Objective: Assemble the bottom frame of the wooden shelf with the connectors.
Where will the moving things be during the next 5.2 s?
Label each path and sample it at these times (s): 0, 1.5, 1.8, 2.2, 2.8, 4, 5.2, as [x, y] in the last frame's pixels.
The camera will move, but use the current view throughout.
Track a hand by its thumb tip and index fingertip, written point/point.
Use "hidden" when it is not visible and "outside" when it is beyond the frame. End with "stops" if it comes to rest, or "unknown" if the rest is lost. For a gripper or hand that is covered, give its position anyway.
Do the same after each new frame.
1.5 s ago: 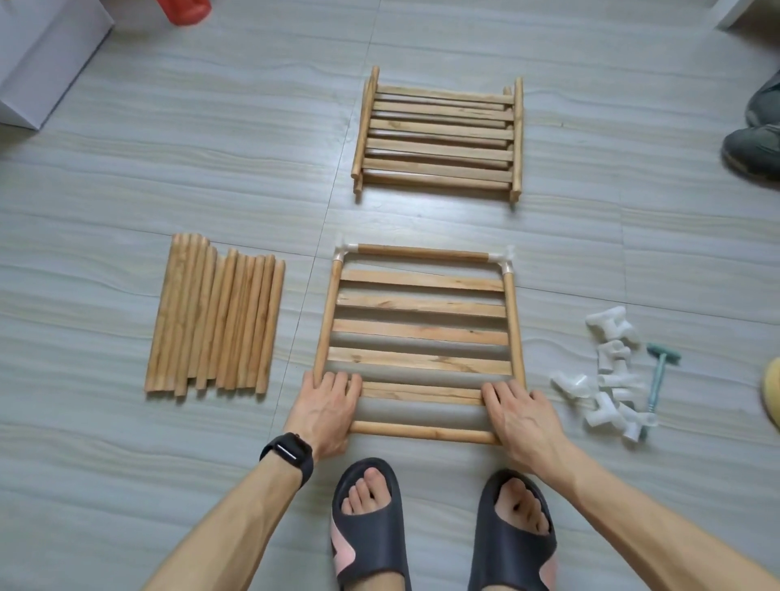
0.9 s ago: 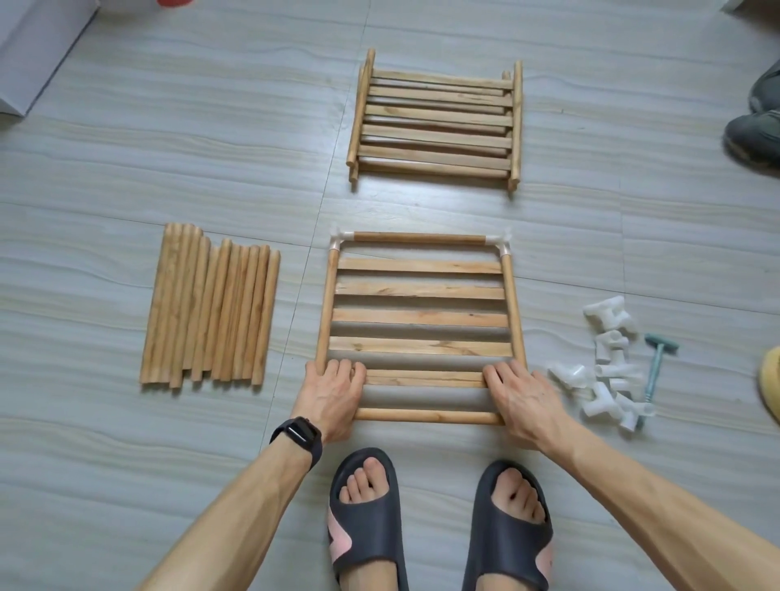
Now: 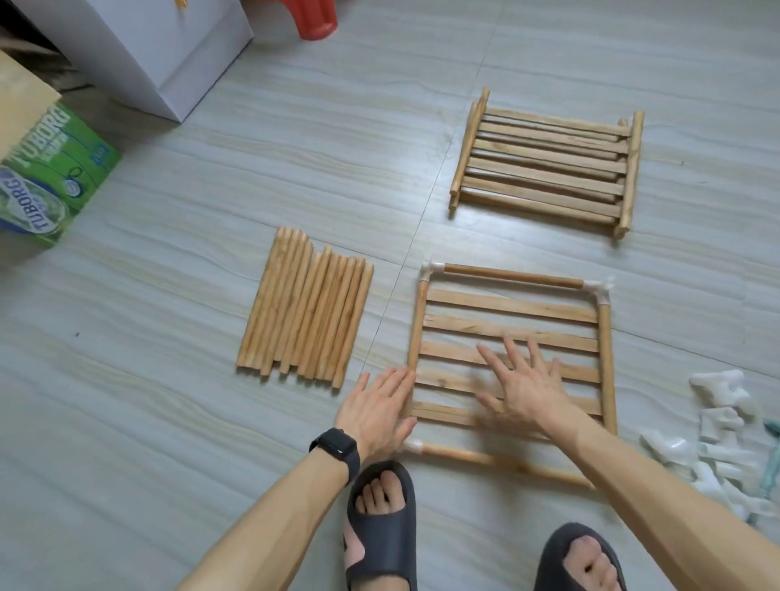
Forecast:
round wooden dowel: [353, 325] [487, 307] [508, 235] [476, 215] [439, 215] [449, 208] [449, 208]
round wooden dowel: hidden [346, 321] [346, 321] [346, 321] [346, 321] [374, 335] [754, 273]
left hand: [416, 413]/[412, 364] [449, 342]/[448, 329] [463, 370]/[453, 325] [461, 372]/[450, 327] [463, 372]/[450, 324] [377, 350]/[373, 346] [536, 419]/[530, 336]
right hand: [474, 390]/[480, 338] [490, 286]/[487, 308] [521, 218]/[519, 235] [482, 204]/[484, 213] [433, 207]/[449, 216] [481, 400]/[491, 352] [764, 260]/[746, 277]

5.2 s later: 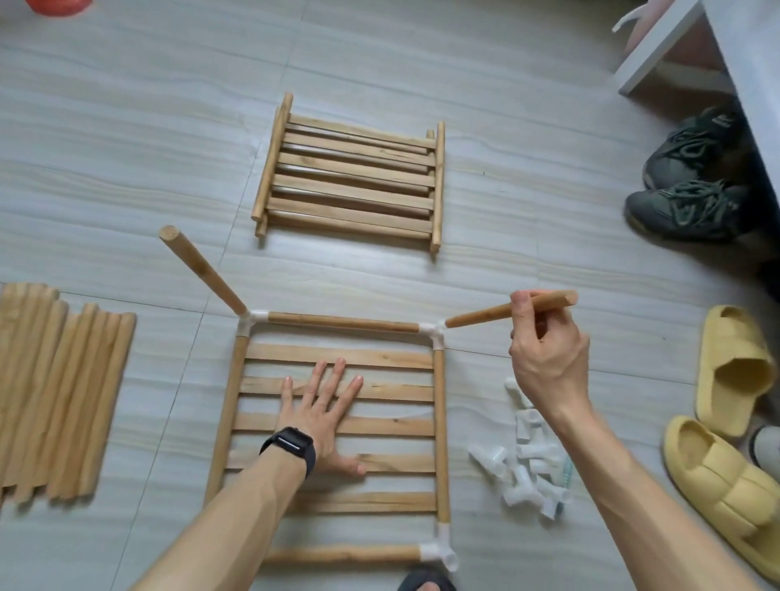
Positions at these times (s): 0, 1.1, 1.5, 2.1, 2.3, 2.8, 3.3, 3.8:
round wooden dowel: [511, 310] [467, 283] [454, 254] stops
round wooden dowel: [107, 405] [107, 405] [107, 405] [113, 392] [99, 386] [447, 569] [554, 588] [530, 590]
left hand: [368, 469]/[356, 374] [364, 444]/[355, 367] [112, 448]/[84, 430] [70, 468]/[75, 479] [82, 441]/[72, 462] [348, 545]/[345, 506] [336, 497]/[327, 445] [342, 502]/[326, 447]
right hand: [522, 291]/[515, 304] [435, 305]/[457, 289] [278, 507]/[282, 435] [291, 464]/[290, 400] [287, 448]/[310, 394] [463, 553]/[442, 562] [560, 574]/[548, 560] [523, 568]/[521, 570]

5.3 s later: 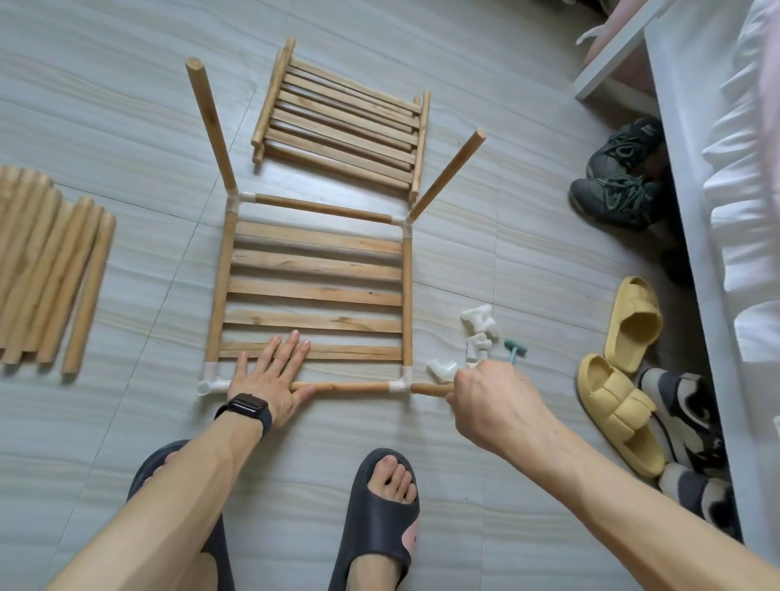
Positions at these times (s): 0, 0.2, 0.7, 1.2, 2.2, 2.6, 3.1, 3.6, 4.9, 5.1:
slatted wooden shelf frame with white corners: [316, 295] [316, 295] [316, 295] [316, 295] [316, 295] [316, 295] [316, 295] [316, 295] [316, 295] [328, 310]
round wooden dowel: [448, 391] [448, 394] [443, 399] [433, 389] [433, 389] [433, 389] [433, 389] [433, 389] [433, 389] [432, 400]
round wooden dowel: [89, 295] [89, 295] [89, 295] [89, 295] [266, 332] [250, 368] [185, 404] [173, 364] hidden hidden
left hand: [314, 379]/[303, 338] [314, 379]/[303, 338] [298, 381]/[301, 342] [76, 372]/[58, 347] [188, 384]/[190, 348] [190, 394]/[208, 384] [185, 386]/[205, 374] [138, 339]/[156, 335] [227, 308]/[217, 331] [222, 310]/[215, 333]
right hand: [460, 388]/[469, 397] [454, 392]/[462, 398] [465, 387]/[458, 386] [271, 430]/[247, 360] [232, 307]/[228, 334] [208, 360]/[217, 369] [162, 399]/[178, 392] [243, 393]/[255, 357] [288, 395]/[284, 382] [325, 369]/[341, 334]

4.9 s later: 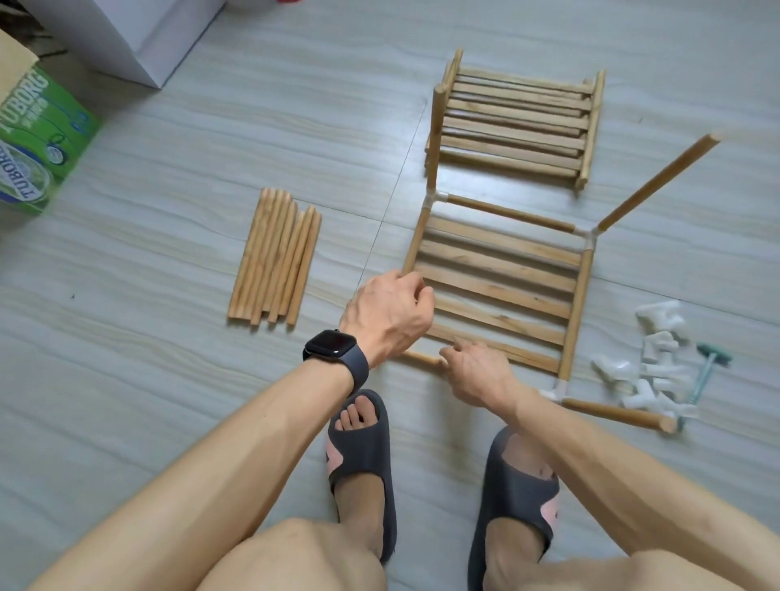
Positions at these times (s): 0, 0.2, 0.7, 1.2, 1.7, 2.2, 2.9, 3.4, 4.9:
slatted wooden shelf frame with white corners: [496, 292] [489, 294] [487, 292] [490, 299] [482, 298] [486, 304] [484, 313] [478, 286] [477, 294]
round wooden dowel: [435, 139] [435, 139] [435, 139] [435, 139] [435, 139] [435, 139] [435, 139] [421, 110] [418, 122]
round wooden dowel: [656, 184] [656, 184] [656, 184] [656, 184] [656, 184] [656, 184] [656, 184] [604, 186] [601, 188]
round wooden dowel: [619, 414] [614, 414] [602, 413] [623, 416] [609, 396] [605, 406] stops
round wooden dowel: hidden hidden [385, 348] [381, 355] [374, 361] [372, 363] [358, 355] stops
left hand: [424, 284]/[415, 303] [421, 286]/[412, 305] [409, 297]/[402, 308] [393, 337]/[376, 328] [380, 348]/[365, 338] [380, 357]/[362, 345] [391, 251]/[388, 231] [400, 117]/[399, 123] [408, 114]/[397, 119]
right hand: [454, 368]/[450, 357] [500, 343]/[511, 315] [617, 402]/[629, 403] [659, 399]/[657, 398] [634, 382]/[646, 391] [614, 393]/[643, 400] [613, 269]/[632, 236] [638, 133]/[634, 149] [640, 130]/[655, 138]

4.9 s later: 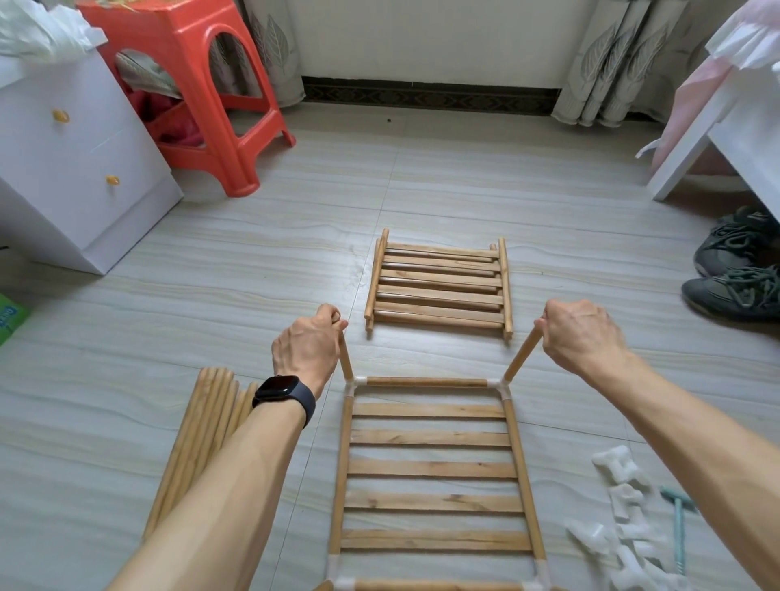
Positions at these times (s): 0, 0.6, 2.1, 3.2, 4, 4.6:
white plastic connector: [590, 537] [590, 537] [658, 562] outside outside outside
left hand: [340, 315]/[331, 317] [388, 365]/[388, 302] [692, 584]/[673, 545] outside outside outside
right hand: [540, 315]/[554, 319] [597, 383]/[600, 374] outside outside outside outside

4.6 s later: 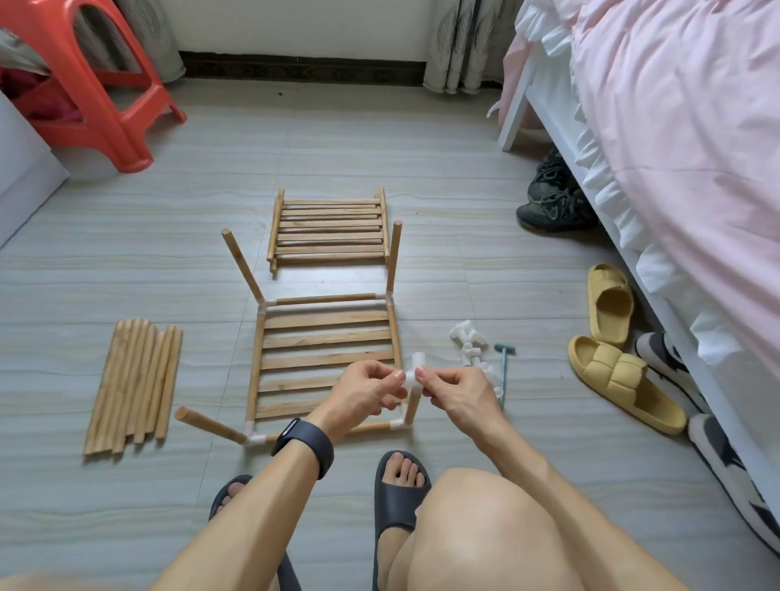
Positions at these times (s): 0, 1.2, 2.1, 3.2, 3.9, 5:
white plastic connector: hidden hidden [428, 309] [150, 385] [166, 397] [172, 417]
left hand: [404, 370]/[401, 379] [384, 343]/[385, 346] [341, 359]/[332, 357] [131, 362]/[139, 370] [141, 392]/[167, 401] [159, 413]/[176, 419]
right hand: [417, 366]/[413, 382] [439, 349]/[425, 367] [435, 304]/[430, 308] [151, 369]/[160, 376] [171, 392]/[179, 409] [172, 418]/[200, 429]

